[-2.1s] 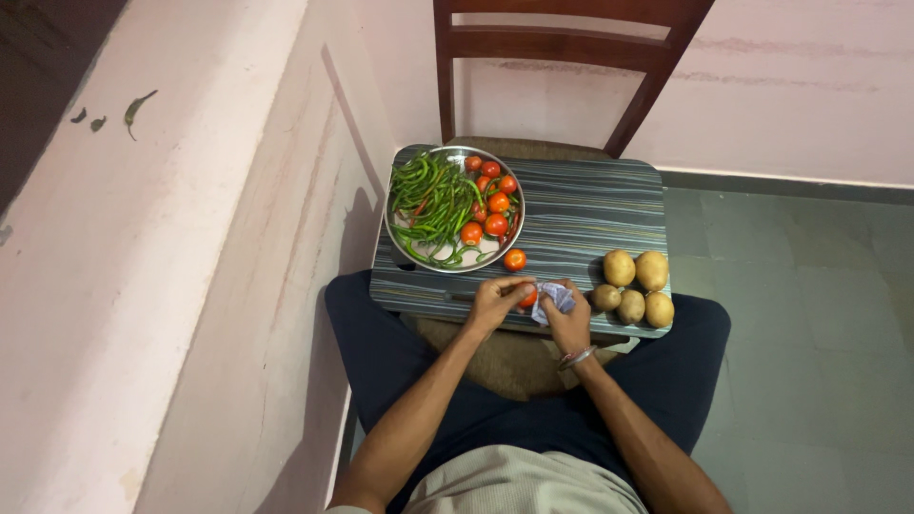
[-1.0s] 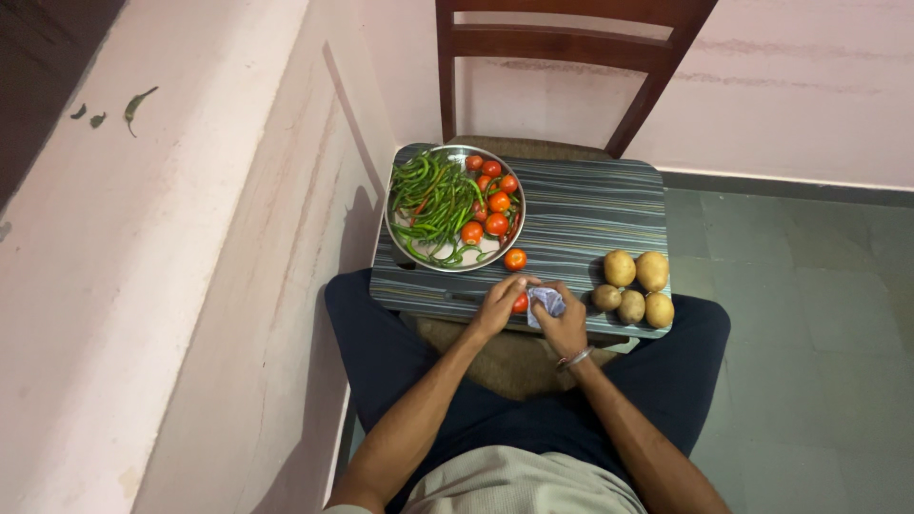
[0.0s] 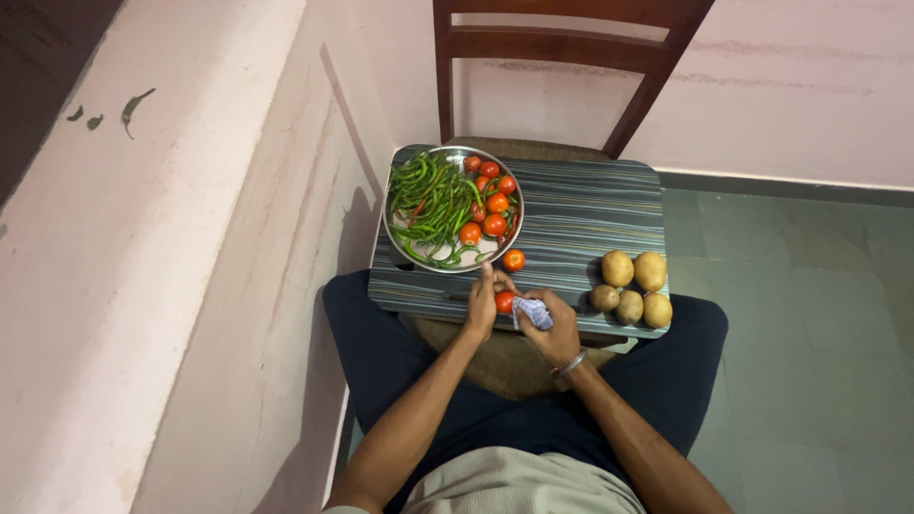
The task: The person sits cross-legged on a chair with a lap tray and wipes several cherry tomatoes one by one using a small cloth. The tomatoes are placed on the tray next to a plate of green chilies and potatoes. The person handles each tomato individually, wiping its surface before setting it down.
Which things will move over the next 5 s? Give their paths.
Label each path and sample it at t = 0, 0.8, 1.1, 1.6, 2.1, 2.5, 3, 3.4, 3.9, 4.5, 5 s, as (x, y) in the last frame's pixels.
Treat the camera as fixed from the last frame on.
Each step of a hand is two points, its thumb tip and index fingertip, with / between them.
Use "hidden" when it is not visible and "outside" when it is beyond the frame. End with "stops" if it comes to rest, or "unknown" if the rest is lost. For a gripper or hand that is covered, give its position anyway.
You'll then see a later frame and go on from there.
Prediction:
red tomato: (504, 303) (517, 286) (526, 284) (513, 283) (508, 280) (503, 276) stops
orange-red tomato: (470, 233) (470, 233) (470, 233) (470, 233) (470, 233) (470, 233) (470, 233) (470, 233) (470, 233) (473, 229) (487, 244)
left hand: (482, 264)/(510, 286) (516, 280)/(515, 269) (522, 295)/(528, 271) (517, 293)/(511, 264) (513, 292)/(503, 271) (502, 288)/(493, 266) (499, 293)/(491, 265) (477, 292)/(488, 272) (468, 266)/(473, 255) (479, 242)/(466, 215) (502, 252)/(476, 233)
right hand: (520, 314)/(527, 297) (515, 302)/(528, 280) (525, 295)/(532, 287) (519, 297)/(522, 287) (519, 298)/(521, 291) (519, 297)/(522, 290) (519, 297)/(522, 291) (522, 297)/(524, 293) (515, 307)/(519, 300) (519, 300)/(524, 294) (532, 296)/(544, 284)

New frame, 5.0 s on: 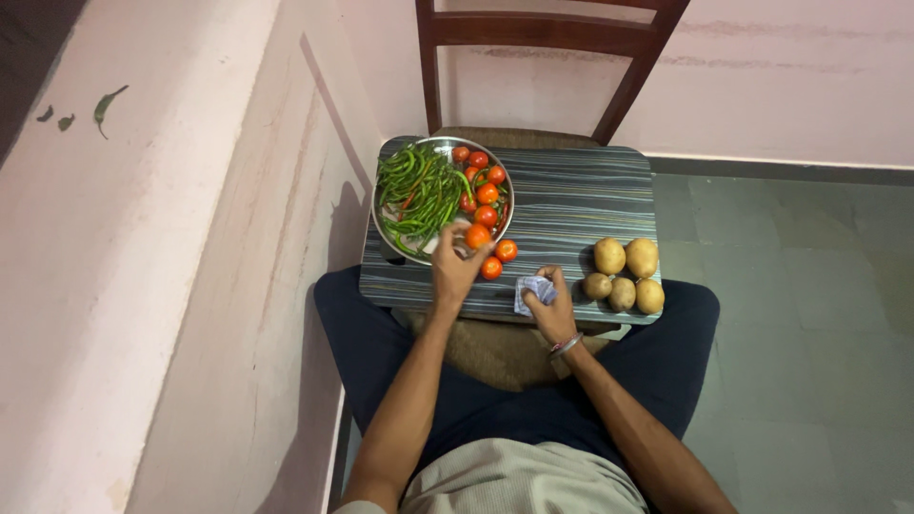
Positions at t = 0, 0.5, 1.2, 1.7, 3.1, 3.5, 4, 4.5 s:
orange-red tomato: (477, 237) (519, 270) (511, 269) (511, 267) (505, 271) stops
small blue-white patterned cloth: (534, 293) (552, 284) (530, 281) (541, 279) (534, 290) (530, 292) stops
left hand: (493, 245)/(466, 227) (524, 272)/(521, 260) (507, 265)/(513, 257) (511, 269)/(507, 254) (516, 270)/(515, 269) (502, 263)/(511, 264) stops
right hand: (524, 289)/(536, 276) (540, 277)/(550, 270) (519, 275)/(527, 267) (528, 271)/(536, 265) (521, 285)/(530, 276) (518, 290)/(527, 277) stops

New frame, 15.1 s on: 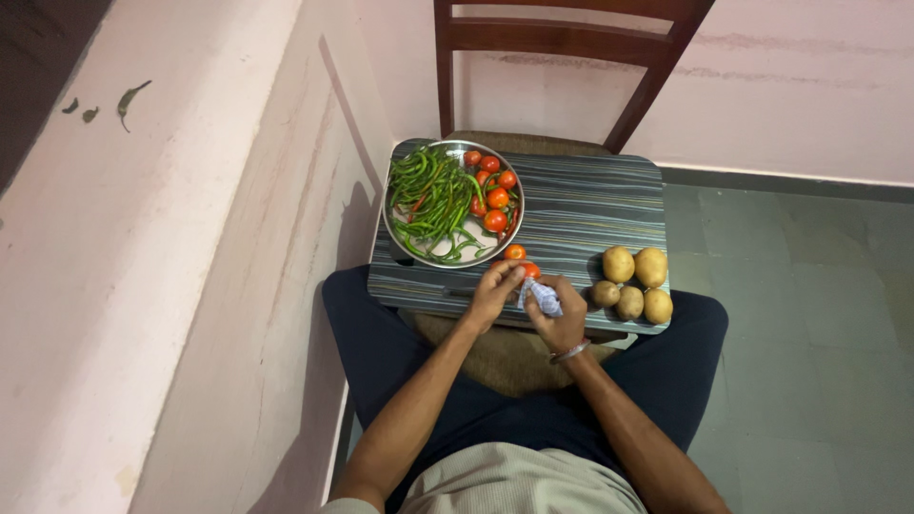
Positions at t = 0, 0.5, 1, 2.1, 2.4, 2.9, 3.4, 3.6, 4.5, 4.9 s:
small blue-white patterned cloth: (540, 297) (559, 288) (545, 295) (561, 288) (545, 296) (550, 290) stops
right hand: (528, 294)/(538, 281) (549, 278)/(557, 272) (535, 288)/(544, 280) (548, 279)/(554, 273) (535, 290)/(543, 282) (540, 284)/(548, 277) stops

